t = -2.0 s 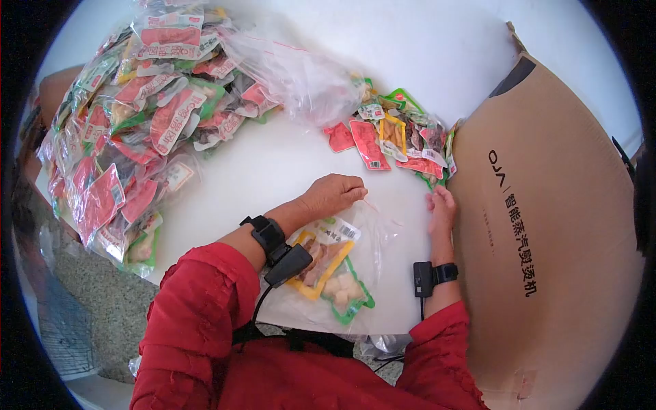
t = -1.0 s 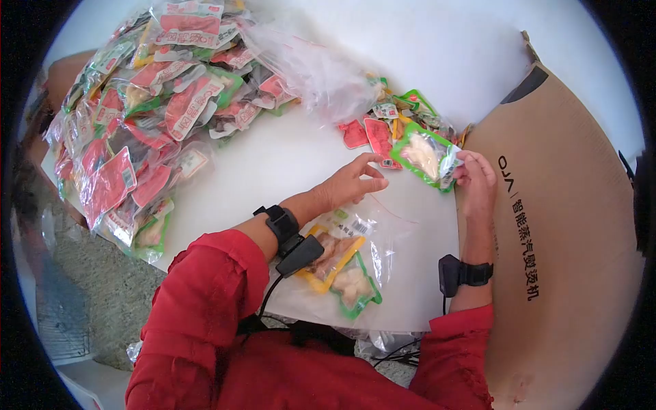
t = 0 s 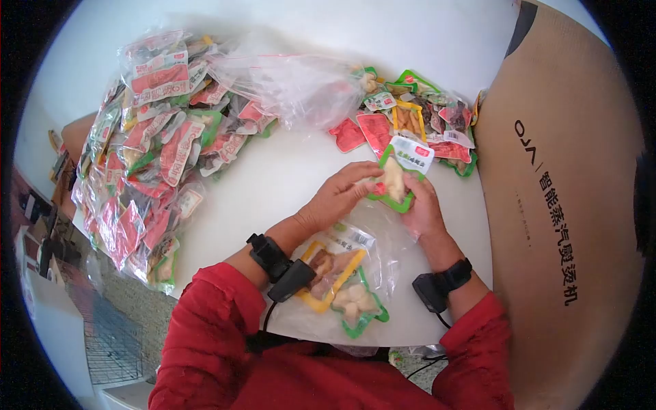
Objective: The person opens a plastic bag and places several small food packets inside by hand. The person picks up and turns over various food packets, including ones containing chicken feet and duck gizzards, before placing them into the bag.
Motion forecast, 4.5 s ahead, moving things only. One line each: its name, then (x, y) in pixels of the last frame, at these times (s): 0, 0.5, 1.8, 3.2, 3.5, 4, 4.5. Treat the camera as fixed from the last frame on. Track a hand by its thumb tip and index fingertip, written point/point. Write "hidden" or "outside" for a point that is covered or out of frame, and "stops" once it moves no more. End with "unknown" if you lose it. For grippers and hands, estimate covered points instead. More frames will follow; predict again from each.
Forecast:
green-edged chicken wing tip packet: (400, 176) (375, 198) (385, 193) (386, 184) (383, 178) (384, 179) (398, 171)
left hand: (373, 187)/(381, 169) (362, 170)/(368, 180) (360, 170)/(372, 181) (372, 192)/(380, 185) (372, 188)/(378, 182) (369, 183)/(377, 185) (370, 189)/(371, 172)
right hand: (409, 174)/(397, 166) (387, 183)/(373, 183) (409, 170)/(395, 174) (411, 170)/(398, 168) (403, 175)/(390, 169) (404, 174)/(390, 170) (413, 169)/(401, 164)

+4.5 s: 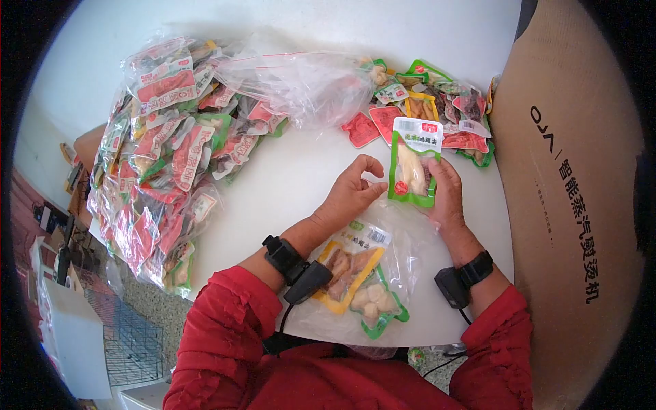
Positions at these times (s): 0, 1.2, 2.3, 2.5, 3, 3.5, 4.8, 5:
green-edged chicken wing tip packet: (414, 164) (406, 189) (402, 191) (405, 190) (417, 169) (414, 169) (371, 258) (371, 258)
left hand: (386, 184)/(386, 167) (394, 216)/(410, 204) (394, 214)/(408, 204) (392, 213)/(406, 201) (389, 191)/(385, 178) (379, 193)/(374, 188) (385, 194)/(381, 193) (386, 196)/(382, 194)
right hand: (429, 161)/(416, 158) (428, 163)/(417, 155) (430, 159)/(418, 152) (429, 160)/(419, 153) (448, 157)/(444, 145) (444, 158)/(440, 145) (426, 162)/(426, 159) (465, 119)/(476, 100)

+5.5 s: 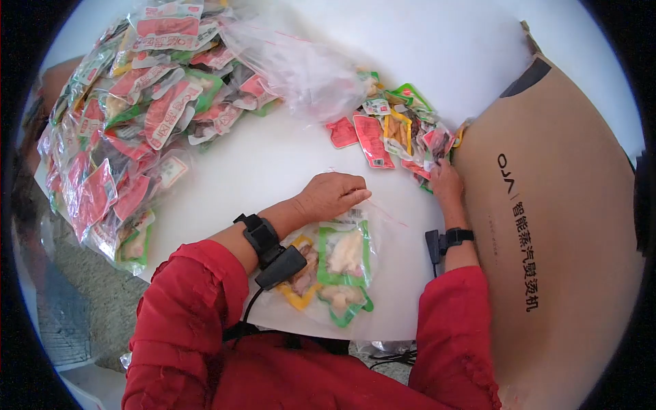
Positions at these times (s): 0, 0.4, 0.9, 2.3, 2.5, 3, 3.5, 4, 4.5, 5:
clear duck leg packet with red and white label: (439, 149) (431, 173) (418, 169) (367, 191) (365, 189) stops
small green snack packet: (424, 183) (427, 221) (439, 222) stops
left hand: (367, 195)/(357, 195) (366, 199)/(357, 199) (352, 170)/(357, 158) (361, 170)/(365, 177) (354, 165)/(360, 182) (357, 163)/(359, 179) (357, 165)/(358, 180) stops
right hand: (431, 167)/(442, 162) (422, 189)/(433, 183) (458, 147)/(460, 136) (381, 181)/(369, 170) (382, 183)/(369, 170) (382, 182)/(369, 170) (376, 192)/(368, 166) stops

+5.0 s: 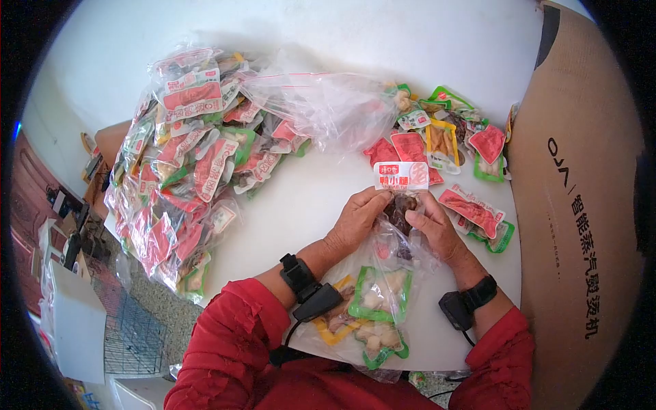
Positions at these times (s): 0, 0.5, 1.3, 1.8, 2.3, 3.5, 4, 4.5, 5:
clear duck leg packet with red and white label: (400, 209) (422, 193) (410, 171) (415, 174) (420, 172) (401, 156) (431, 187) stops
left hand: (387, 196)/(397, 201) (404, 219)/(407, 197) (396, 211)/(404, 192) (393, 221)/(406, 185) (394, 213)/(406, 184) (388, 191)/(403, 185) (402, 213)/(409, 202) (403, 213)/(410, 199) (399, 207)/(402, 192)
right hand: (410, 213)/(401, 194) (430, 192)/(424, 174) (423, 195)/(415, 189) (428, 192)/(418, 188) (429, 194)/(421, 174) (443, 179)/(431, 172) (466, 169)/(452, 160) (470, 169)/(454, 160) (464, 170)/(455, 165)

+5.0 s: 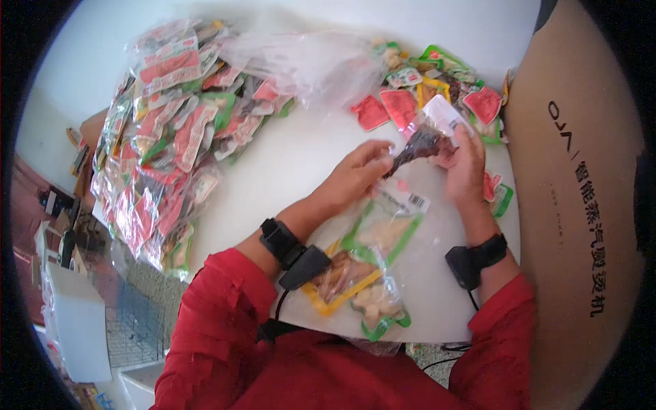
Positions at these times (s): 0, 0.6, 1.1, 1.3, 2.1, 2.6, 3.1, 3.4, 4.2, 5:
clear plastic zip bag: (371, 261) (355, 270) (356, 261) (362, 252) (336, 262) (328, 275) stops
clear duck leg packet with red and white label: (422, 141) (397, 164) (325, 288) stops
red duck gizzard packet: (491, 187) (491, 187) (491, 187) (491, 187) (416, 144) (342, 128) (391, 110) (334, 142) (375, 154) (379, 152)
left hand: (391, 163)/(393, 148) (388, 184)/(383, 181) (397, 156)/(396, 161) (391, 155)/(391, 158) (382, 147)/(388, 156) (364, 132)/(377, 129) (378, 144)/(391, 147) (366, 130)/(388, 133) (394, 168)/(403, 156) (392, 165)/(401, 161)
right hand: (460, 126)/(450, 122) (433, 135)/(423, 121) (382, 190)/(374, 198) (401, 155)/(398, 157) (438, 166)/(440, 120) (431, 128)/(446, 101) (442, 123)/(434, 112) (413, 151)/(398, 135) (413, 150)/(401, 134) (419, 146)/(405, 131)

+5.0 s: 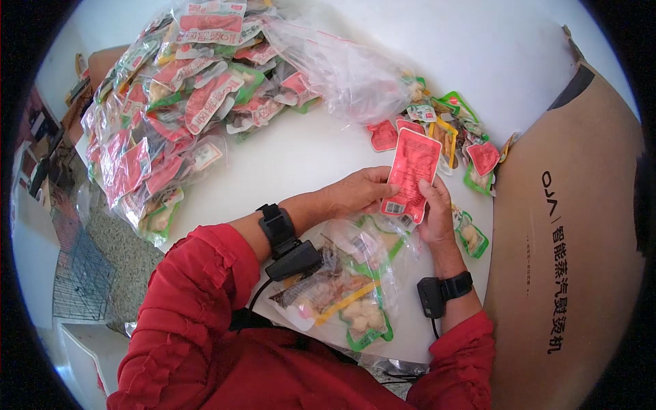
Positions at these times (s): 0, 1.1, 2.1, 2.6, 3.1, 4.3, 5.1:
red duck gizzard packet: (411, 175) (410, 177) (409, 177) (394, 155) (392, 158) (409, 174) (404, 199)
left hand: (400, 189)/(407, 188) (397, 187)/(406, 186) (398, 191)/(409, 179) (390, 172)/(394, 170) (392, 168)/(394, 163) (395, 181)/(406, 165) (400, 187)/(397, 194)

